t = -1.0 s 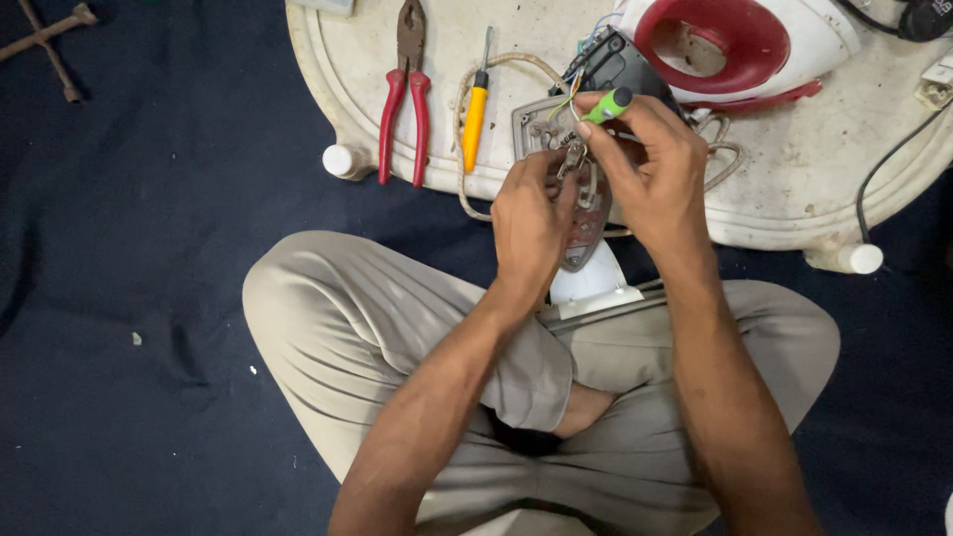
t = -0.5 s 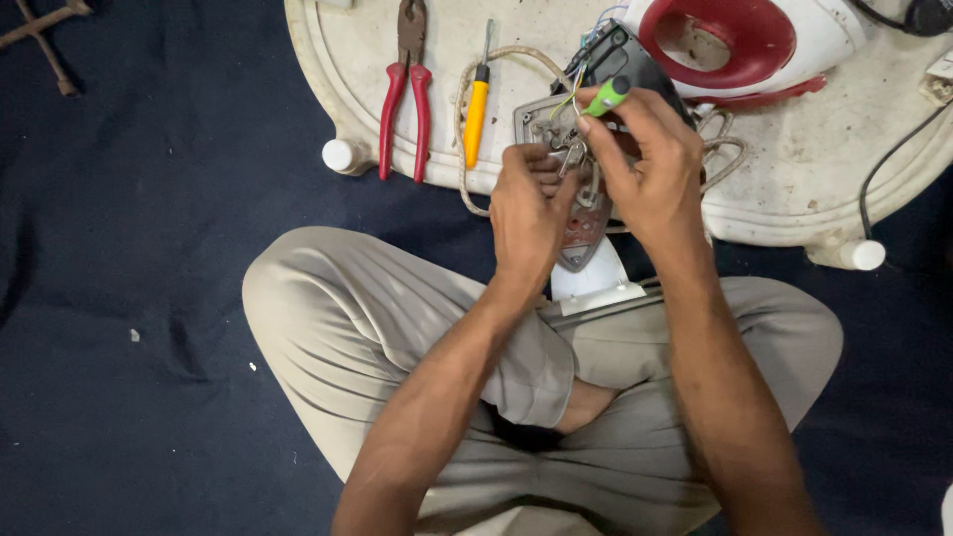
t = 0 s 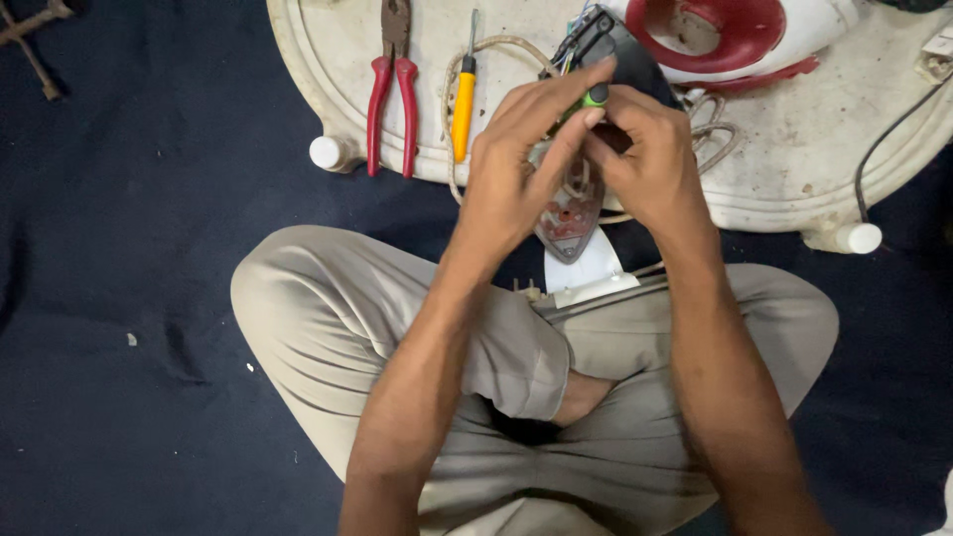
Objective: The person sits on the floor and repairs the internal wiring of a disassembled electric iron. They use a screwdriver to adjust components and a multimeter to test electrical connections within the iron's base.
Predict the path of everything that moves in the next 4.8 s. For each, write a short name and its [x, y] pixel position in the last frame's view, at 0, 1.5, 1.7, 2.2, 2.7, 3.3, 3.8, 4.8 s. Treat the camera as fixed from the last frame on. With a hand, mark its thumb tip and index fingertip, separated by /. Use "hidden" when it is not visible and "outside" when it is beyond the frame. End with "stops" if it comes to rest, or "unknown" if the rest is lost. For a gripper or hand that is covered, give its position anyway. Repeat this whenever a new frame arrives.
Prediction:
green-handled screwdriver: [593, 101] [589, 114] [579, 118] [583, 114] [574, 112] [591, 111] [576, 112] [575, 113]
left hand: [591, 117]/[595, 69] [599, 135]/[598, 83] [595, 133]/[573, 97] [590, 131]/[597, 86] [583, 121]/[572, 84] [589, 131]/[591, 88] [578, 126]/[580, 76] [581, 132]/[582, 84]
right hand: [578, 125]/[585, 97] [574, 137]/[587, 124] [573, 137]/[582, 115] [568, 133]/[578, 120] [570, 137]/[571, 126] [581, 129]/[578, 112] [571, 133]/[569, 118] [535, 159]/[583, 99]

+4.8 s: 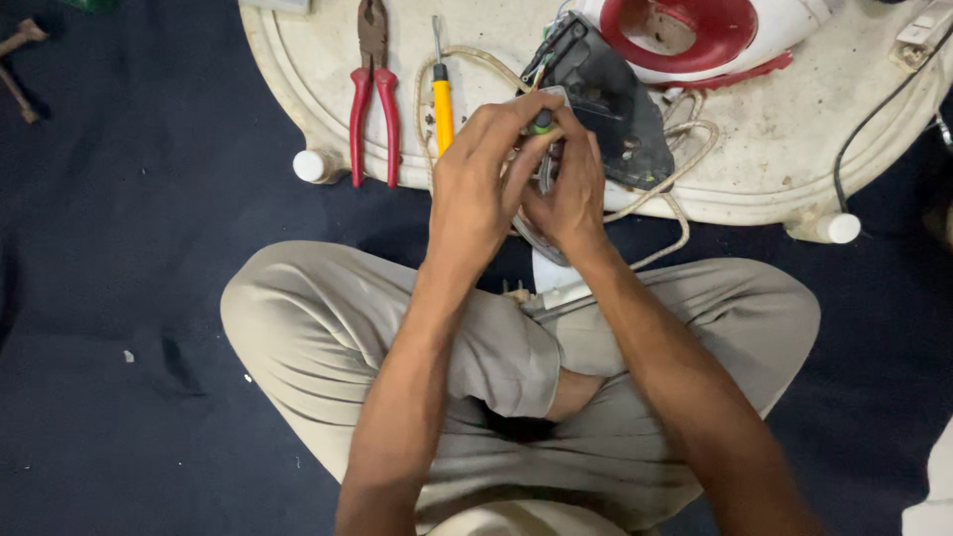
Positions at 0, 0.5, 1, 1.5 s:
right hand: [514, 167]/[557, 107] [517, 159]/[545, 116] [531, 157]/[538, 130] [518, 156]/[541, 117]

